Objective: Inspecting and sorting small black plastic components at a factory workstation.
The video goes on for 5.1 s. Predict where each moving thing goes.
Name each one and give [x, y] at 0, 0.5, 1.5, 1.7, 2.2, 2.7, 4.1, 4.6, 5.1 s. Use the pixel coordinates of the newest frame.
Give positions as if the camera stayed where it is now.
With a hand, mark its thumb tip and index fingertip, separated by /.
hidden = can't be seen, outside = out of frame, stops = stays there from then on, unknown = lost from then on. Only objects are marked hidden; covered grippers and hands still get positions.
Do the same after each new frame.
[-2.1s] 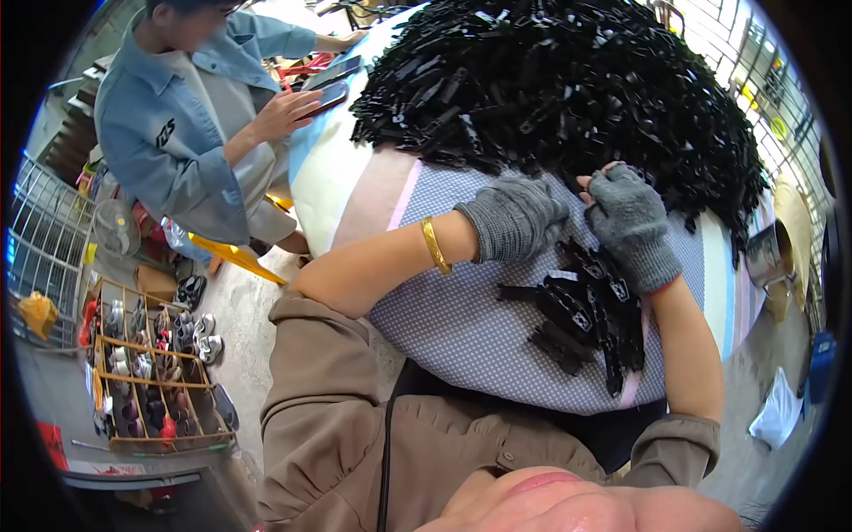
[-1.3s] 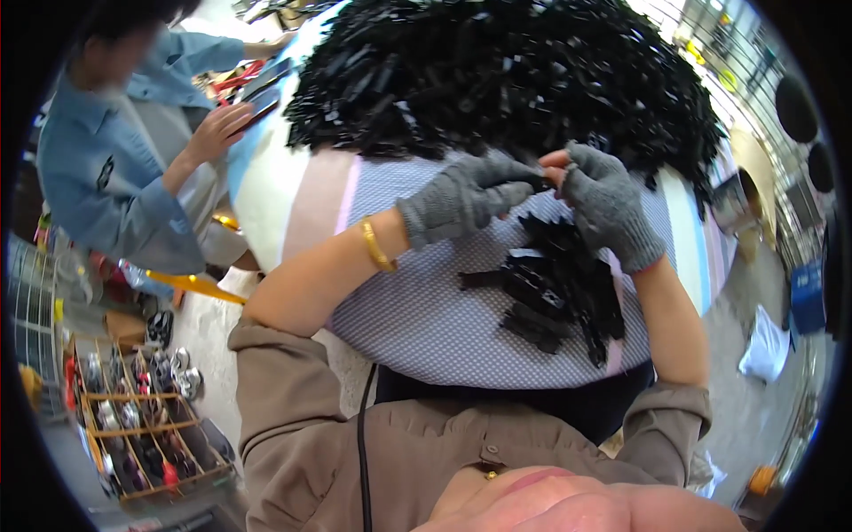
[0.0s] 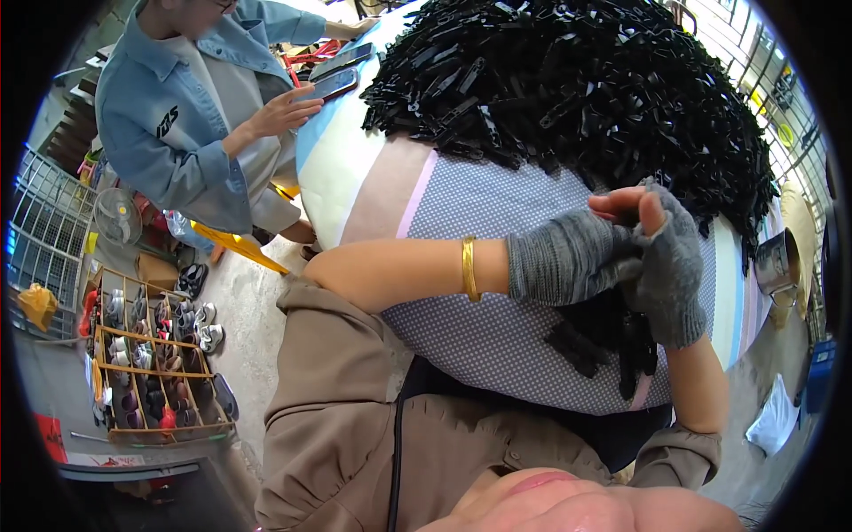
long black plastic clip: [628, 247] [601, 263] [586, 255] [586, 255] [586, 255] hidden hidden hidden hidden
long black plastic clip: hidden hidden hidden hidden [605, 207] [586, 187] [610, 205] [621, 230] [588, 238]
left hand: [628, 274]/[636, 256] [593, 254]/[609, 236] [543, 194]/[558, 177] [530, 201]/[551, 189] [598, 215]/[594, 197] [579, 199]/[577, 188] [595, 209]/[598, 208] [617, 253]/[616, 244] [592, 234]/[591, 218]
right hand: [651, 187]/[605, 202] [660, 168]/[661, 163] [630, 178]/[631, 167] [643, 208]/[645, 199] [625, 213]/[625, 200] [637, 200]/[631, 189] [630, 198]/[623, 192] [655, 167]/[604, 187] [638, 189]/[643, 197]

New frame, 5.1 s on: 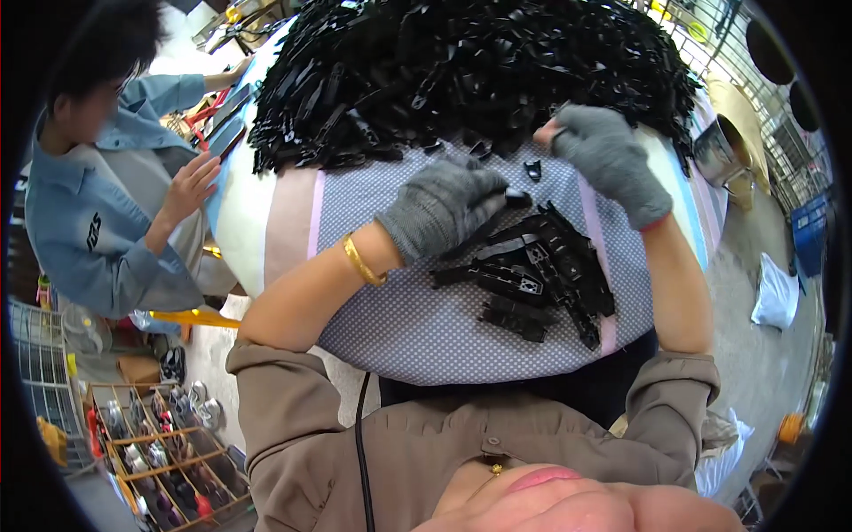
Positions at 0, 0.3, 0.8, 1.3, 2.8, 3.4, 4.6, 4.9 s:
long black plastic clip: hidden hidden hidden [463, 167] hidden [505, 219] stops
small black plastic cap: [532, 170] [529, 172] [518, 161] [504, 147] hidden hidden hidden hidden
left hand: [505, 196]/[502, 179] [480, 189]/[485, 182] [378, 146]/[395, 131] [472, 165]/[477, 150] [535, 262]/[540, 224] [443, 118]/[439, 88] [463, 176]/[464, 149] [473, 175]/[487, 164]
right hand: [542, 133]/[553, 140] [533, 177]/[536, 162] [555, 178]/[546, 169] [522, 155]/[514, 151] [550, 111]/[555, 119] [505, 178]/[508, 162] [534, 159]/[527, 156] [526, 149]/[516, 147]

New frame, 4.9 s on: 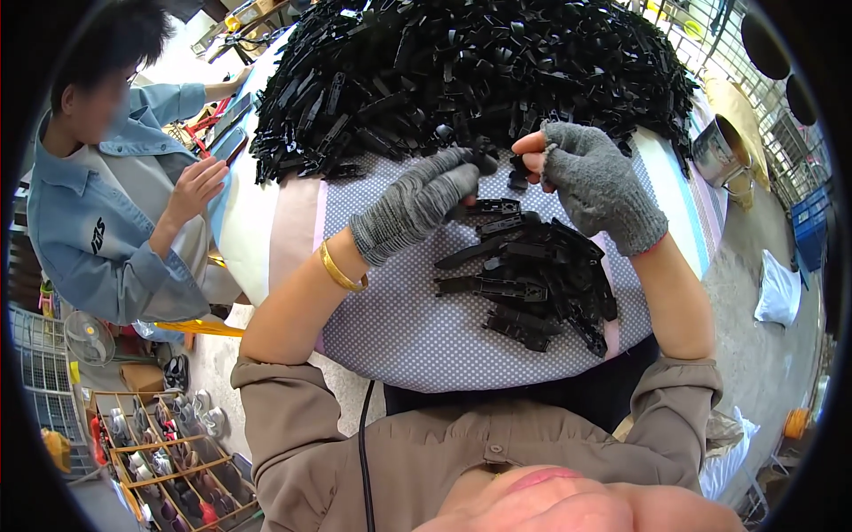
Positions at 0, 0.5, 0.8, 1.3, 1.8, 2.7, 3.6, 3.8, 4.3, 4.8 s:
long black plastic clip: [477, 162] [491, 183] [497, 177] [531, 196] [483, 195] [479, 204] hidden hidden hidden hidden
long black plastic clip: hidden hidden hidden hidden hidden hidden [493, 168] [502, 170] [496, 175] [526, 199]
left hand: [473, 182]/[486, 171] [492, 202]/[499, 178] [490, 197]/[497, 179] [540, 230]/[542, 222] [481, 189]/[476, 172] [464, 144]/[458, 120] [494, 179]/[506, 169] [492, 183]/[501, 175] [489, 184]/[491, 184] [538, 232]/[542, 212]
right hand: [524, 155]/[514, 153] [529, 157]/[521, 155] [527, 160]/[519, 157] [532, 146]/[486, 179] [534, 142]/[536, 142] [531, 192]/[524, 180] [518, 152]/[526, 169] [522, 158]/[517, 167] [519, 161]/[515, 174] [514, 130]/[477, 175]

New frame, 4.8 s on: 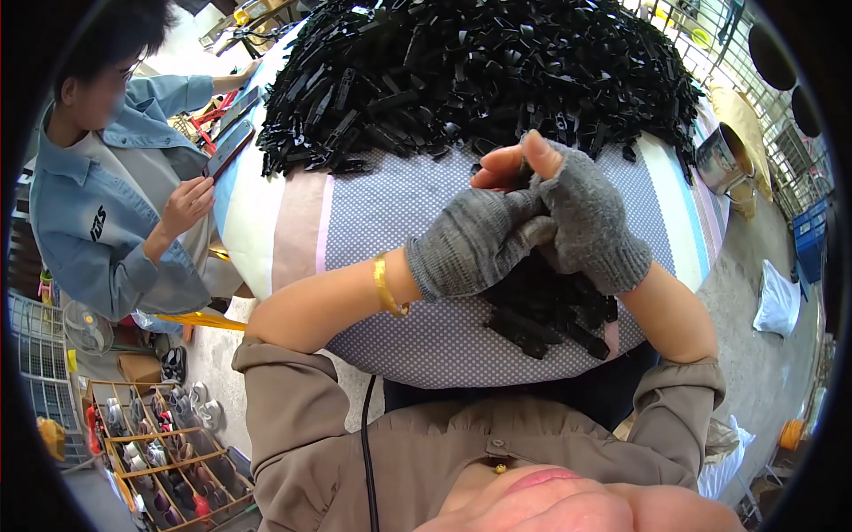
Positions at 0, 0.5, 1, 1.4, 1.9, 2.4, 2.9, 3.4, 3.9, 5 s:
long black plastic clip: [532, 199] [504, 201] [481, 203] [481, 203] hidden hidden hidden hidden hidden hidden
long black plastic clip: hidden hidden [436, 113] [482, 160] [500, 172] [510, 174] [541, 194] [485, 203] [474, 209] hidden
left hand: [543, 232]/[547, 213] [493, 193]/[504, 164] [425, 140]/[422, 119] [480, 165]/[482, 165] [490, 182]/[499, 172] [506, 185]/[513, 179] [543, 223]/[557, 197] [468, 210]/[470, 192] [411, 136]/[418, 110] [490, 176]/[496, 169]
right hand: [524, 131]/[484, 174] [528, 159]/[544, 153] [550, 178]/[556, 166] [530, 179]/[536, 172] [528, 159]/[519, 160] [546, 148]/[525, 161] [548, 121]/[507, 155] [505, 158]/[497, 144] [533, 172]/[529, 159] [526, 150]/[522, 165]

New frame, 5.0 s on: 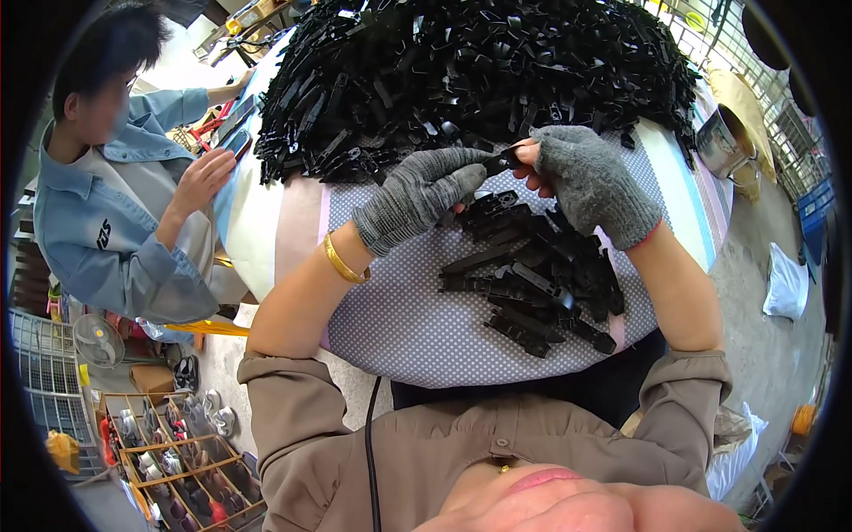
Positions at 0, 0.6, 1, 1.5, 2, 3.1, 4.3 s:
long black plastic clip: [490, 165] [528, 180] [559, 228] [454, 205] [454, 205] hidden hidden
long black plastic clip: hidden hidden hidden hidden hidden [495, 158] [471, 218]
left hand: [483, 172]/[490, 164] [520, 201]/[526, 191] [549, 250]/[538, 231] [413, 141]/[395, 119] [420, 149]/[411, 105] [489, 169]/[490, 159] [454, 177]/[458, 157]
right hand: [518, 143]/[516, 159] [533, 120]/[495, 151] [583, 89]/[501, 125] [492, 184]/[487, 167] [522, 187]/[525, 172] [513, 145]/[514, 157] [512, 153]/[508, 140]

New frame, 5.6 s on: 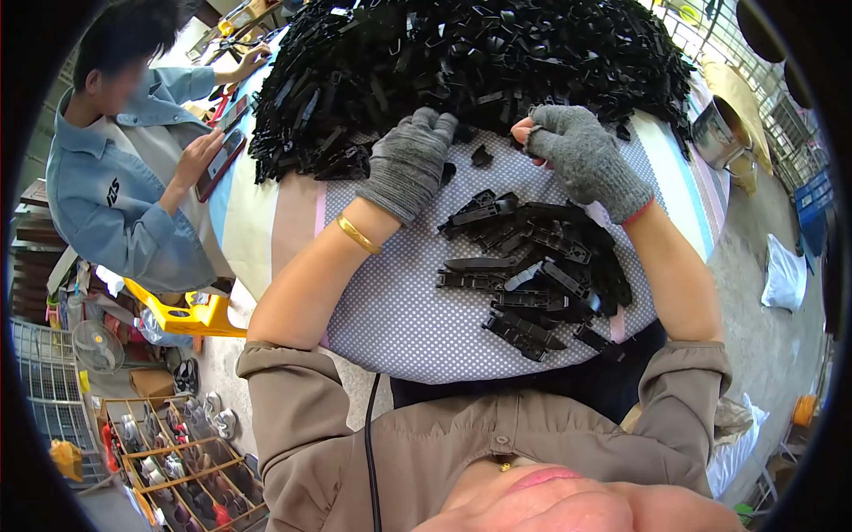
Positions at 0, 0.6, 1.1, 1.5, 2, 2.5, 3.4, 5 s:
long black plastic clip: [457, 133] [487, 146] [498, 146] [530, 177] [483, 199] [467, 213] hidden hidden
long black plastic clip: hidden hidden hidden hidden hidden [398, 163] [491, 153] hidden
left hand: [442, 148]/[448, 118] [480, 153]/[487, 151] [490, 154]/[493, 149] [522, 189]/[525, 179] [545, 271]/[546, 220] [381, 170]/[386, 151] [484, 159]/[489, 161] [534, 245]/[532, 203]
right hand: [514, 135]/[517, 142] [514, 127]/[509, 139] [520, 124]/[517, 141] [517, 102]/[490, 160] [513, 117]/[505, 118] [511, 168]/[503, 145] [519, 127]/[507, 132] [508, 116]/[494, 111]

